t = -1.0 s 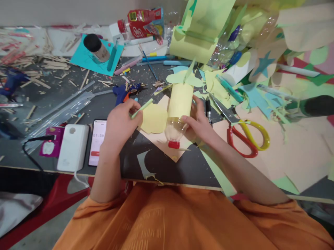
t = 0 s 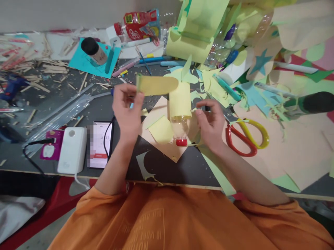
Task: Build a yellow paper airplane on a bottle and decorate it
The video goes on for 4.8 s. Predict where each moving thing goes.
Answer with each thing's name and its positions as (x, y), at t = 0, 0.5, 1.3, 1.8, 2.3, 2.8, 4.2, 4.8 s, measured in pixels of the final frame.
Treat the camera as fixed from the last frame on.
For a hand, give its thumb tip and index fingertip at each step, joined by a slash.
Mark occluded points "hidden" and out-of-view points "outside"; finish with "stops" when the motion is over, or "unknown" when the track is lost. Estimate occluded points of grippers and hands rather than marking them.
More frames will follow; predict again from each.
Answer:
yellow paper wing: (157, 85) (204, 113) (211, 105) (211, 104) (210, 103) (211, 103) (209, 106) (208, 108)
blue hot glue gun: (121, 95) (121, 95) (131, 84) (145, 107) (150, 112) (152, 113) (150, 112) (149, 111)
left hand: (142, 90)/(135, 94) (174, 120)/(178, 121) (137, 104)/(130, 103) (156, 121)/(148, 119) (155, 115)/(154, 126) (157, 119)/(155, 130) (154, 117)/(152, 130) (154, 116)/(149, 131)
right hand: (192, 109)/(192, 108) (191, 116)/(191, 119) (197, 107)/(201, 115) (198, 104)/(197, 119) (196, 104)/(197, 121) (196, 107)/(193, 121) (193, 111)/(201, 128) (191, 113)/(203, 130)

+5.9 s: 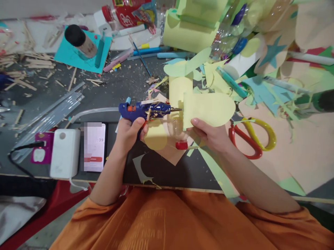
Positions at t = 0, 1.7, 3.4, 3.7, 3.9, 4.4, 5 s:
plastic bottle airplane body wrapped in yellow paper: (178, 104) (178, 104) (178, 104) (178, 104) (178, 104) (172, 114) (175, 116)
yellow paper wing: (209, 110) (205, 112) (206, 112) (213, 107) (219, 103) (207, 109) (211, 104)
blue hot glue gun: (139, 110) (134, 108) (105, 84) (115, 92) stops
left hand: (145, 114)/(142, 132) (144, 112)/(136, 126) (113, 87)/(106, 93) unknown
right hand: (187, 118)/(192, 125) (186, 123)/(191, 119) (187, 123)/(198, 129) (194, 114)/(203, 127) (201, 110)/(202, 116) (192, 115)/(190, 110) (194, 111)/(195, 109)

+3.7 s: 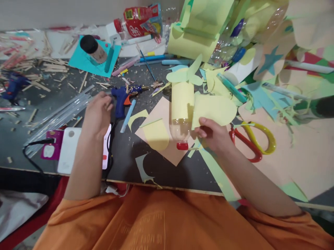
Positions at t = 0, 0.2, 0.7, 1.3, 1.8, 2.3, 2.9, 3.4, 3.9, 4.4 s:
plastic bottle airplane body wrapped in yellow paper: (183, 109) (183, 109) (175, 116) stops
yellow paper wing: (214, 110) (219, 107) (208, 112) (212, 107) (210, 107) (209, 108) stops
right hand: (196, 117)/(204, 129) (202, 113)/(203, 119) (194, 118)/(192, 112) (196, 114)/(196, 113) (194, 116)/(194, 116) (192, 116)/(190, 112) (191, 117)/(192, 111) (190, 115)/(197, 122) (186, 116)/(193, 121) (185, 115)/(194, 128)

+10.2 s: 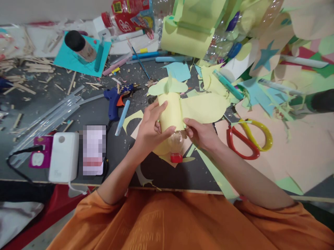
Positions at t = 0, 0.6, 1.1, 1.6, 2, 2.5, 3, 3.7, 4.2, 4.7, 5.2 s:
plastic bottle airplane body wrapped in yellow paper: (172, 119) (172, 118) (175, 115) (175, 112) (179, 111) stops
yellow paper wing: (204, 108) (204, 108) (213, 104) (209, 101) (204, 101) (204, 101) (204, 101) (204, 101) (204, 101) (204, 101) hidden
yellow paper wing: (162, 148) (162, 148) (162, 148) (158, 140) (140, 111) (194, 110) (212, 115) (232, 105) (237, 116) (236, 96) (210, 103)
blue hot glue gun: (115, 94) (115, 94) (115, 94) (115, 94) (115, 94) (115, 94) (115, 94) (112, 89) (130, 93) (135, 106) (144, 112)
left hand: (174, 127)/(166, 103) (173, 127)/(167, 103) (159, 115)/(159, 97) (147, 129)/(148, 129) (120, 103)/(121, 101) (173, 121)/(179, 123) (178, 127)/(187, 128) (113, 98)/(107, 100) (142, 118)/(136, 109) (149, 119)/(144, 119) (153, 121)/(149, 127)
right hand: (179, 119)/(191, 133) (179, 118)/(191, 133) (184, 116)/(195, 128) (205, 102)/(209, 103) (220, 103)/(217, 110) (204, 121)/(192, 137) (190, 122)/(197, 131) (212, 103)/(198, 118) (206, 110)/(202, 118) (203, 104)/(202, 115) (196, 111)/(199, 121)

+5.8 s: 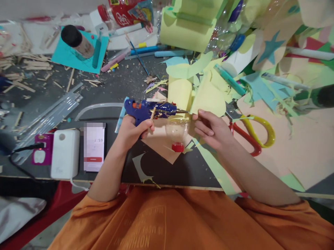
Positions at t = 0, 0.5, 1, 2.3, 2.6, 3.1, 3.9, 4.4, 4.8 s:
yellow paper wing: (209, 98) (210, 98) (210, 98) (208, 101) (208, 101) (207, 102) (207, 103) stops
blue hot glue gun: (146, 110) (146, 110) (146, 110) (144, 109) (144, 109) (142, 108) (141, 107) stops
left hand: (154, 121)/(148, 128) (154, 121)/(149, 129) (153, 122)/(147, 129) (154, 120)/(145, 128) (154, 120)/(145, 128) (152, 120)/(144, 128) (151, 118)/(141, 124) stops
right hand: (195, 109)/(196, 121) (195, 108)/(195, 121) (193, 110)/(193, 121) (189, 114)/(191, 124) (189, 113)/(191, 125) (189, 113)/(191, 127) (188, 113)/(189, 128) stops

